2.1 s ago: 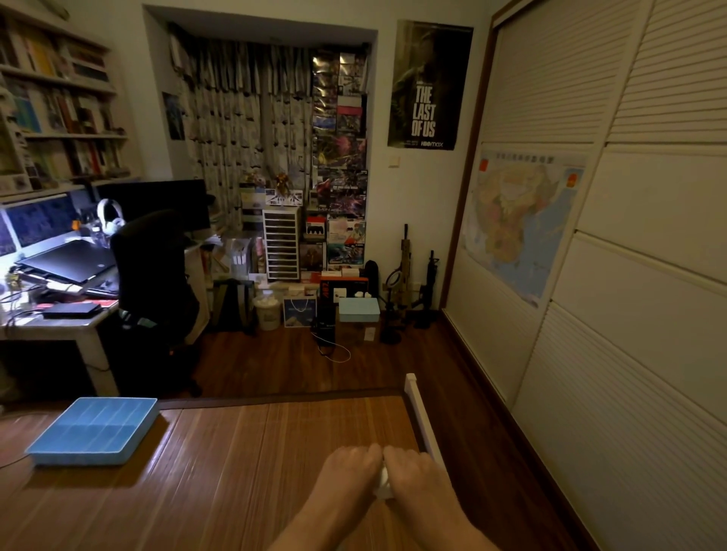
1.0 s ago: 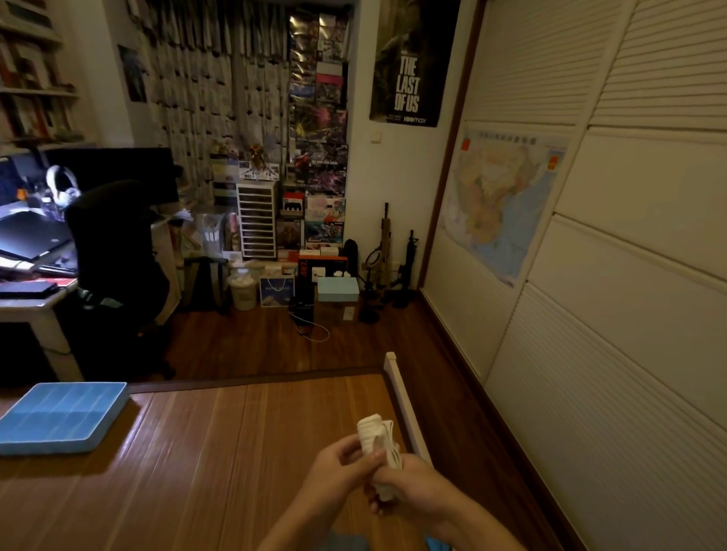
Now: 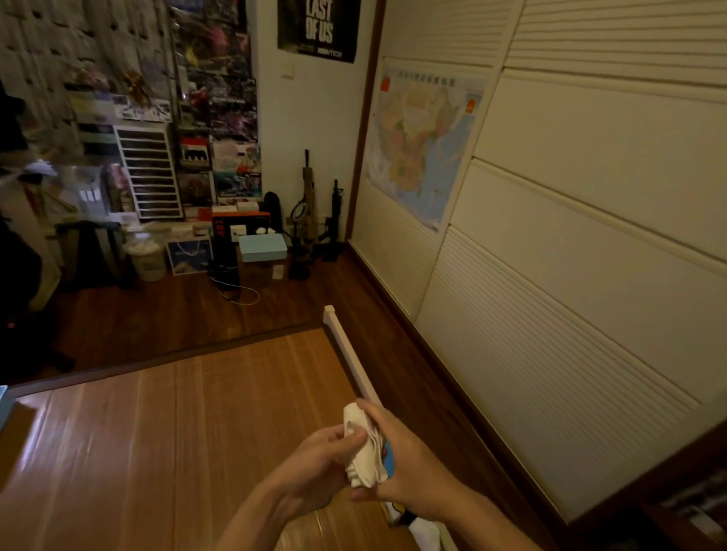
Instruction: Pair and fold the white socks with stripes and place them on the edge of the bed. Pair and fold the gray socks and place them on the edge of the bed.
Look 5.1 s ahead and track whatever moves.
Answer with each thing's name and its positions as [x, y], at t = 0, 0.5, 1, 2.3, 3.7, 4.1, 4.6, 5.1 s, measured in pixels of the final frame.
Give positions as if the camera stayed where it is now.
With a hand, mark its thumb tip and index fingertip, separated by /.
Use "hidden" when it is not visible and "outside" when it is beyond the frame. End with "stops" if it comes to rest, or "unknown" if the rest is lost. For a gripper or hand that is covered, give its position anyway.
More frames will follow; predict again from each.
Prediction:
white striped socks pair: [365, 445] [407, 439] [421, 453] [377, 460] [376, 466] stops
gray ankle sock: [311, 489] [311, 489] [311, 489] [311, 489] [310, 494] [301, 489] [305, 504] outside
left hand: [369, 433]/[384, 441] [409, 431]/[419, 437] [428, 446]/[431, 450] [383, 458]/[373, 454] [294, 510]/[293, 504] [284, 506]/[273, 496] [296, 511]/[289, 506] outside
right hand: [345, 496]/[356, 393] [395, 470]/[407, 388] [417, 447]/[413, 448] [397, 478]/[396, 467] [327, 492]/[335, 485] [324, 478]/[320, 478] [311, 486]/[305, 488] outside

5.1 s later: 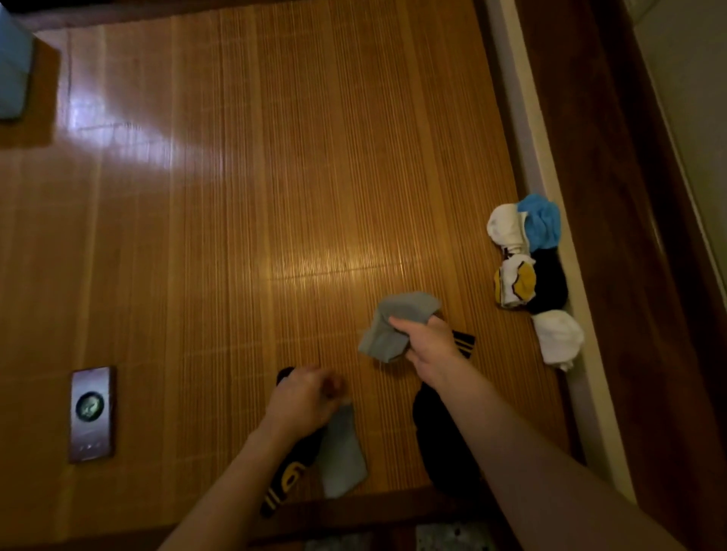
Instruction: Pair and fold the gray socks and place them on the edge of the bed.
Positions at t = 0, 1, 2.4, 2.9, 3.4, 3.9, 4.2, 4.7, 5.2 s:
gray ankle sock: [395, 322] [370, 327] [304, 233] [262, 151] hidden hidden hidden hidden hidden
gray ankle sock: [340, 452] [320, 352] [175, 216] hidden hidden hidden hidden hidden hidden
left hand: [345, 395]/[341, 379] [325, 335]/[323, 343] [282, 234]/[275, 171] [234, 109]/[290, 101] unknown
right hand: [385, 318]/[396, 310] [365, 322]/[378, 314] [377, 226]/[466, 165] [339, 158]/[296, 99] unknown

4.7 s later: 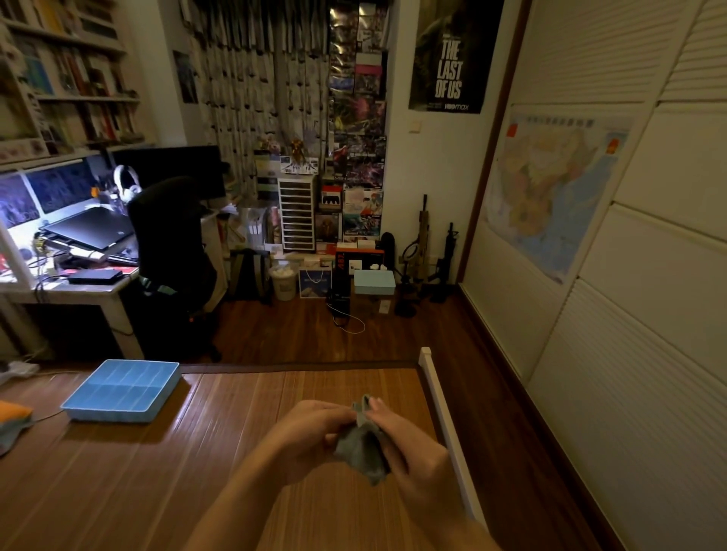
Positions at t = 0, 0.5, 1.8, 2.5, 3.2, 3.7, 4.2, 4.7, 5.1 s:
gray ankle sock: [366, 445] [364, 445] [395, 429] [401, 426] [396, 457] [387, 460] [382, 432] [383, 434] [386, 446]
gray ankle sock: [358, 448] [360, 450] [393, 433] [398, 431] [393, 462] [384, 463] [380, 436] [382, 439] [386, 451]
left hand: [357, 412]/[365, 420] [357, 402]/[369, 415] [373, 464]/[369, 428] [383, 452]/[392, 449] [396, 471]/[391, 462] [382, 451]/[404, 445] [372, 437]/[383, 419] [364, 438]/[369, 421] [366, 426]/[371, 410]
right hand: [371, 440]/[370, 405] [352, 462]/[350, 427] [431, 387]/[423, 379] [433, 376]/[425, 368] [409, 425]/[402, 397] [395, 467]/[383, 424] [390, 437]/[392, 424] [381, 464]/[394, 418] [406, 415]/[412, 376]

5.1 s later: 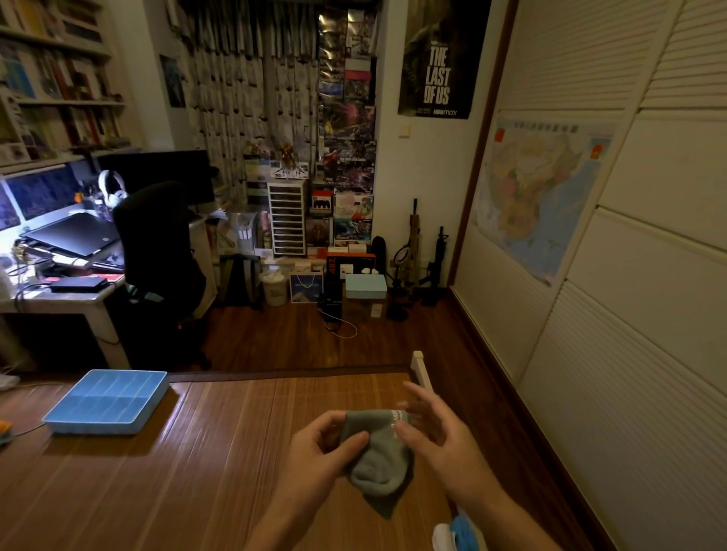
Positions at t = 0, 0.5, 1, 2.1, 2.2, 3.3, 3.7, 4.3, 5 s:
gray ankle sock: [378, 457] [383, 463] [390, 467] [388, 456] [387, 454] [390, 435] [397, 439] [395, 431] [397, 432]
gray ankle sock: [378, 461] [383, 466] [390, 471] [388, 459] [387, 457] [390, 438] [397, 441] [393, 432] [394, 433]
left hand: [358, 436]/[362, 419] [375, 425]/[385, 412] [376, 426]/[391, 417] [374, 422]/[386, 405] [373, 421]/[384, 402] [381, 424]/[397, 397] [393, 438]/[404, 420] [398, 444]/[406, 424] [399, 442]/[405, 420]
right hand: [398, 424]/[404, 384] [391, 430]/[386, 414] [391, 441]/[388, 421] [398, 432]/[385, 415] [401, 433]/[386, 416] [399, 429]/[380, 396] [401, 434]/[386, 412] [401, 454]/[394, 427] [398, 458]/[393, 427]

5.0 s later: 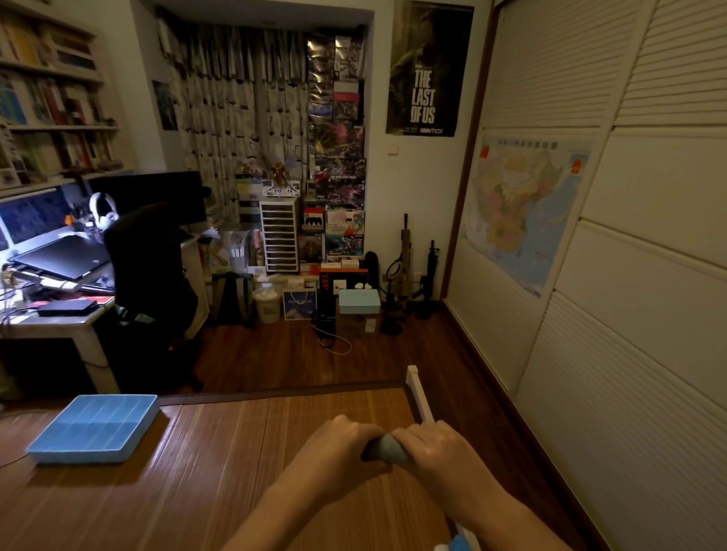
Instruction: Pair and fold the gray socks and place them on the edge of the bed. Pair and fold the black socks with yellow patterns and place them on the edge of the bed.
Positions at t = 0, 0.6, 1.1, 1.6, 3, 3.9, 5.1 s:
gray ankle sock: [387, 450] [388, 467] [409, 489] outside outside outside hidden
gray ankle sock: [385, 451] [387, 468] [406, 489] [449, 550] outside outside hidden
black sock with yellow pattern: hidden hidden hidden outside outside outside [351, 522]
black sock with yellow pattern: hidden hidden hidden outside outside outside [326, 452]
left hand: [390, 461]/[395, 437] [387, 464]/[392, 443] [416, 499]/[416, 474] outside/[457, 550] outside outside [308, 453]/[326, 439]
right hand: [389, 477]/[384, 445] [387, 471]/[377, 442] [401, 513]/[401, 512] outside outside outside [357, 459]/[325, 500]

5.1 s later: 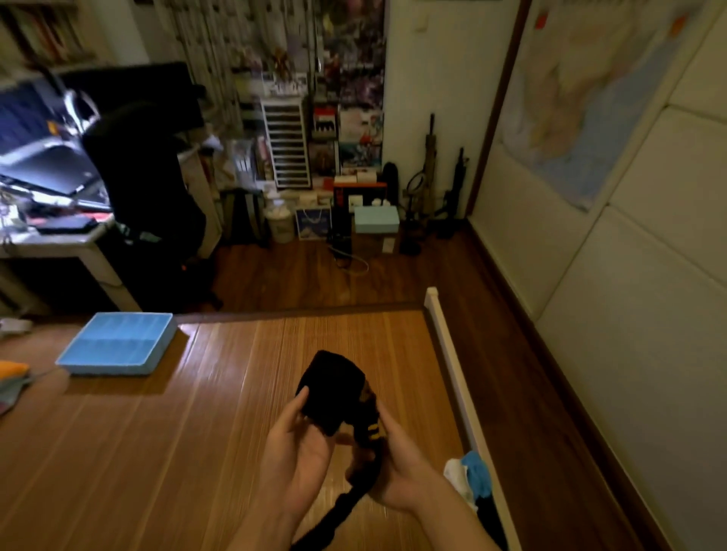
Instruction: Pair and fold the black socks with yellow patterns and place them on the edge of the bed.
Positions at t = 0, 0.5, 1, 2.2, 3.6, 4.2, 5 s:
black sock with yellow pattern: [361, 471] [424, 394] [402, 399] [406, 454] [418, 394] [421, 461] [406, 465]
black sock with yellow pattern: [333, 392] [357, 354] [389, 412] [377, 439] [414, 390] [417, 454] [402, 460]
left hand: [311, 395]/[333, 378] [316, 383]/[308, 382] [385, 332]/[380, 303] [370, 357]/[392, 344] [407, 445]/[422, 416] [411, 504]/[422, 478] [412, 464]/[421, 446]
right hand: [369, 399]/[333, 440] [392, 318]/[383, 327] [390, 322]/[364, 329] [395, 346]/[397, 348] [485, 268]/[471, 281] [436, 386]/[423, 366] [447, 403]/[434, 402]

